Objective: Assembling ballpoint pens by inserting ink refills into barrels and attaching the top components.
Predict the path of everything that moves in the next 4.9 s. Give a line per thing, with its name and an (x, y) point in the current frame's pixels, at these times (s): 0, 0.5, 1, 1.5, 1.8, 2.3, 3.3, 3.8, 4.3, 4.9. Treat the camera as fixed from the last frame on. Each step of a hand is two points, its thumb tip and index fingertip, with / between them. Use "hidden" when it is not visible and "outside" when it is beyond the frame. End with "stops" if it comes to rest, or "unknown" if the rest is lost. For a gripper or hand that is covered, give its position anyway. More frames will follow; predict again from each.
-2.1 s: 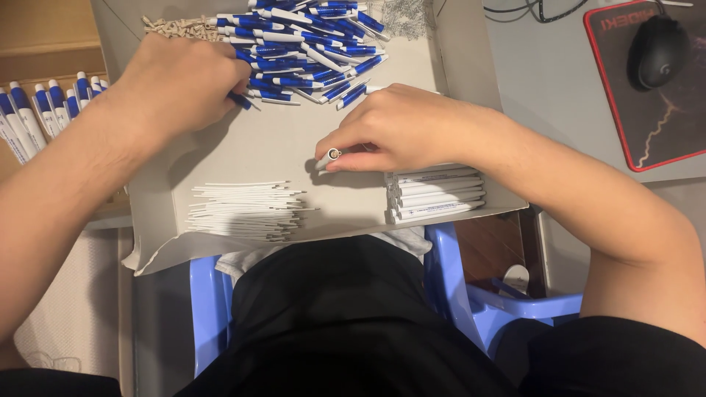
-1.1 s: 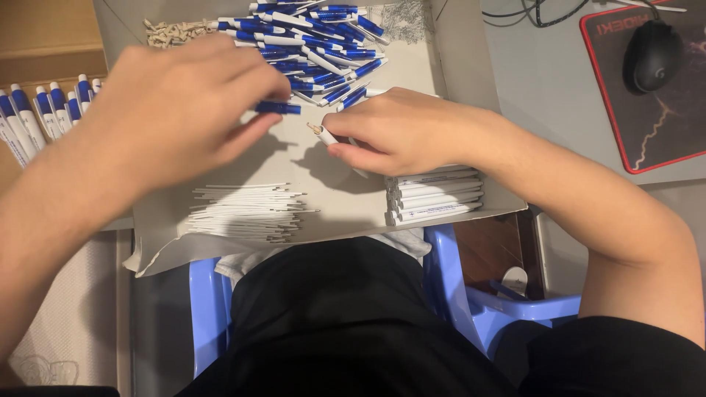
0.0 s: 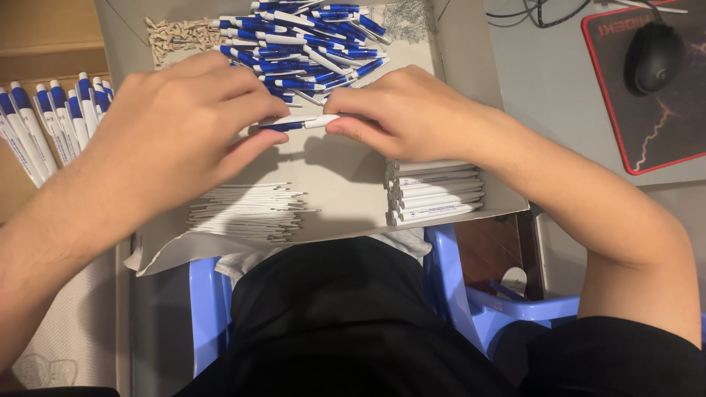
white pen barrel: (344, 121) (350, 131) (352, 132) (359, 133) (368, 131) (358, 143) (354, 149) (353, 153) (352, 153) (351, 158)
blue pen top with white clip: (280, 125) (288, 138) (292, 143) (299, 145) (308, 132) (294, 160) (291, 164) (296, 160) (295, 163) (294, 168)
left hand: (278, 137)/(268, 115) (296, 151)/(291, 131) (307, 158)/(298, 148) (318, 157)/(316, 135) (319, 142)/(318, 136) (313, 172)/(312, 157) (311, 175)/(308, 158) (303, 168)/(304, 165) (304, 168)/(305, 167) (306, 174)/(307, 165)
right hand: (336, 128)/(349, 126) (337, 135)/(342, 141) (335, 139)/(348, 146) (337, 138)/(354, 152) (339, 139)/(335, 124) (377, 145)/(369, 138) (378, 153)/(370, 143) (375, 161)/(367, 149) (378, 158)/(377, 144) (377, 155)/(373, 151)

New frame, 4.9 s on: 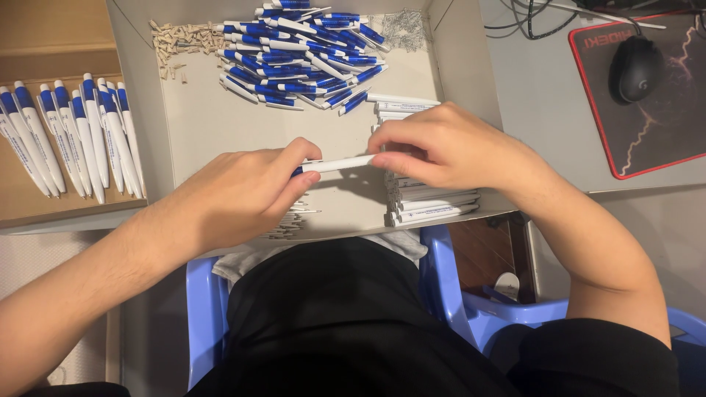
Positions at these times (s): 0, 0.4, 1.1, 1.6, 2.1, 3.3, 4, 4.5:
blue pen top with white clip: (297, 171) (297, 172) (298, 175) hidden hidden (298, 182) stops
left hand: (310, 177)/(309, 168) (308, 172)/(305, 177) (315, 182)/(311, 175) (313, 178)/(300, 192) (314, 179)/(291, 198) (321, 191)/(312, 183) (321, 189)/(314, 189) (326, 193)/(310, 187)
right hand: (378, 159)/(374, 156) (377, 168)/(374, 161) (383, 161)/(377, 171) (376, 174)/(376, 175) (377, 186)/(371, 164) (378, 171)/(385, 177) (378, 175)/(395, 181) (377, 180)/(373, 183)

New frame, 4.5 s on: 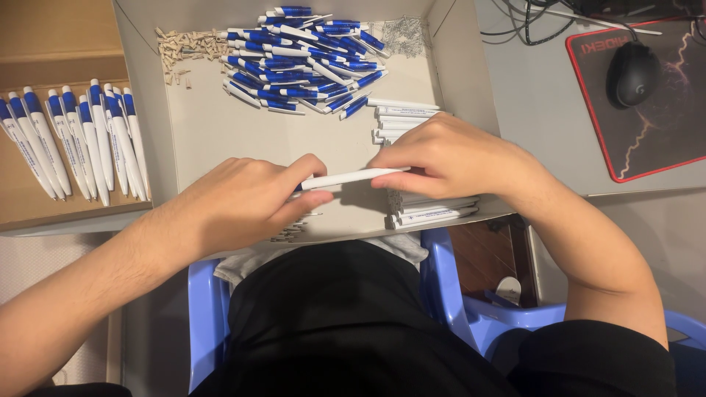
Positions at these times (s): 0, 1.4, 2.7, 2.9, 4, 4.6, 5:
white pen barrel: (356, 176) (356, 179) (102, 134) (78, 130) hidden hidden hidden
blue pen top with white clip: (297, 189) hidden hidden outside hidden hidden hidden
right hand: (377, 183)/(372, 185) (378, 188)/(377, 183) (381, 162)/(378, 166) (384, 158)/(380, 164) (409, 60)/(398, 61) (398, 59)/(405, 63) (410, 68)/(421, 79)

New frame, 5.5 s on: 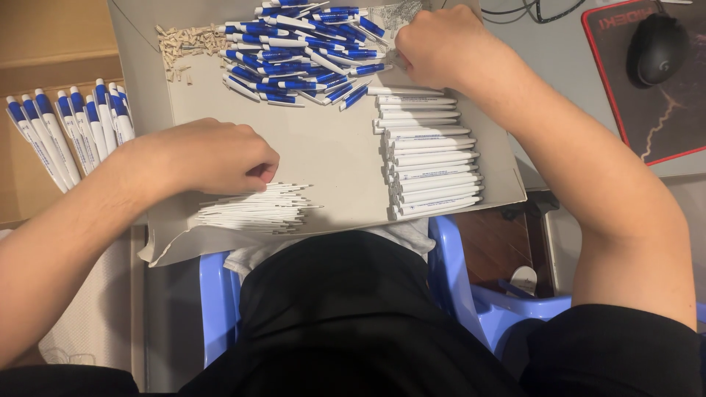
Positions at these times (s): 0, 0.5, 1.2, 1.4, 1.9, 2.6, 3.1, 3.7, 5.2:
thin white ink refill: (252, 183) (276, 138) (282, 139) (282, 141) (283, 140) (287, 140) (294, 144) (312, 145) (311, 105)
small metal spring: hidden hidden hidden (397, 42) (302, 127) (306, 136) (308, 145) (323, 138) (327, 97)
left hand: (250, 174)/(239, 189) (288, 145)/(284, 154) (296, 142)/(301, 141) (293, 141)/(300, 146) (292, 143)/(297, 149) (299, 147)/(297, 154) (300, 151)/(300, 157) (303, 149)/(282, 165) (288, 120)/(287, 125)
right hand: (422, 56)/(421, 66) (411, 58)/(410, 65) (408, 53)/(426, 45) (399, 41)/(405, 40) (312, 122)/(308, 124) (322, 125)/(312, 136) (322, 138)/(327, 144) (327, 149)/(335, 138) (390, 102)/(396, 88)

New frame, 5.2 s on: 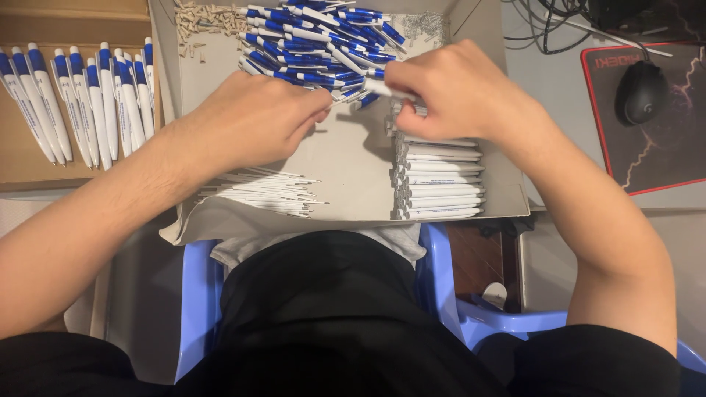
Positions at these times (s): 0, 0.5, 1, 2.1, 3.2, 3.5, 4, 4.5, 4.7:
white pen barrel: (397, 93) (401, 95) (403, 98) (397, 93) (382, 90) (367, 130) (368, 144) stops
left hand: (310, 114)/(307, 119) (297, 108)/(294, 119) (294, 105)/(294, 114) (302, 65)/(324, 33) (186, 51)/(191, 64) (186, 51)/(195, 61) (188, 49)/(200, 60) (181, 50)/(191, 52) (241, 30)/(240, 34)
right hand: (413, 110)/(420, 97) (420, 105)/(413, 94) (423, 108)/(418, 97) (401, 95)/(403, 90) (392, 109)/(404, 107) (372, 143)/(377, 142) (374, 154)/(374, 155) stops

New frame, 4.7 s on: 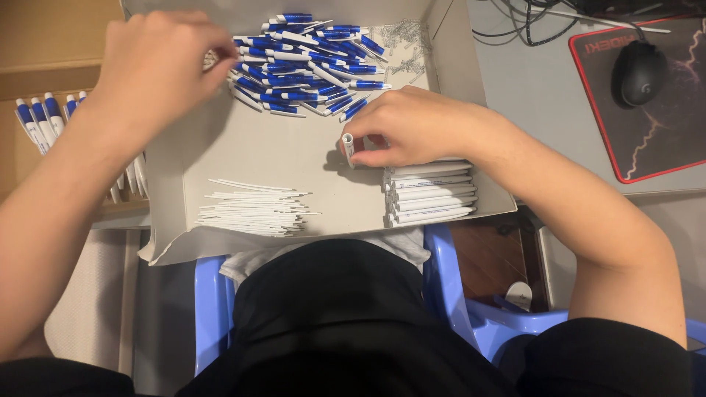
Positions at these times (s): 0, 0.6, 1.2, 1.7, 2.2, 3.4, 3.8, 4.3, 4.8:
white pen barrel: (349, 150) (348, 151) (348, 153) (350, 153) (345, 147) (281, 81) (294, 103) (310, 129) (325, 153)
small beige plastic click piece: (239, 58) (343, 138) (346, 143) hidden hidden hidden hidden hidden hidden
blue pen top with white clip: hidden hidden hidden hidden hidden hidden (348, 110) (354, 85) (350, 117)
left hand: (224, 58)/(224, 62) (335, 140)/(342, 138) (340, 141)/(342, 144) (311, 133)/(345, 139) (345, 135)/(346, 128) (269, 57)/(265, 60) (293, 131)/(281, 132) (300, 143)/(297, 143) (319, 159)/(332, 150)
right hand: (357, 159)/(363, 160) (354, 162)/(371, 152) (355, 162)/(358, 155) (358, 161)/(341, 152) (355, 156)/(370, 132) (313, 108)/(324, 103) (364, 118)/(365, 99) (358, 93)/(356, 82) (359, 118)/(355, 106)

